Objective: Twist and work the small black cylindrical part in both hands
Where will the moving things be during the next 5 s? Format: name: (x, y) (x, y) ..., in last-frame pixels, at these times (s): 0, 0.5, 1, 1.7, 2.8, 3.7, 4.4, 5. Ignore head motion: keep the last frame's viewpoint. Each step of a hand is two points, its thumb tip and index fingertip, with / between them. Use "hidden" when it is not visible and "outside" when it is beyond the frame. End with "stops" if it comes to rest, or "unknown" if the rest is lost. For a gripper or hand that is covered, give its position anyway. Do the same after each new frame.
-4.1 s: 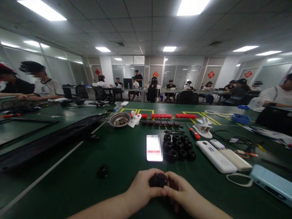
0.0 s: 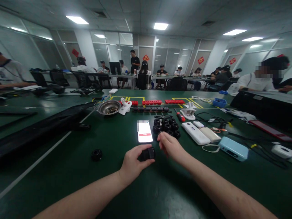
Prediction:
left hand: (151, 160)/(151, 147) (152, 155)/(151, 147) (154, 162)/(154, 149) (154, 165)/(154, 149) stops
right hand: (159, 133)/(159, 143) (153, 155)/(151, 153) (157, 147)/(153, 154) (152, 158)/(153, 158) (154, 150)/(155, 163) (155, 150)/(156, 162) (154, 152)/(158, 161) (157, 148)/(158, 163)

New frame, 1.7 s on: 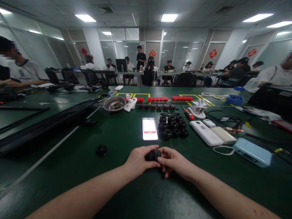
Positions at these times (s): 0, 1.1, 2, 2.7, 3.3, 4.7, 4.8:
right hand: (157, 157)/(158, 158) (159, 150)/(160, 162) (160, 149)/(161, 161) (159, 151)/(163, 161) (162, 147)/(163, 163) (158, 156)/(160, 160) (159, 152)/(162, 163)

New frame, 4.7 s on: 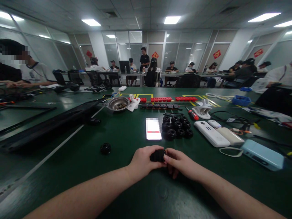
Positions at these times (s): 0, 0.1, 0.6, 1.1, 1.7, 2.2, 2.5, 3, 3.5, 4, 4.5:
left hand: (164, 165)/(163, 149) (163, 164)/(164, 149) (165, 167)/(164, 149) (164, 165)/(164, 148) (165, 166)/(165, 149) (165, 166)/(164, 149) (165, 167)/(164, 150) (166, 169)/(164, 151) stops

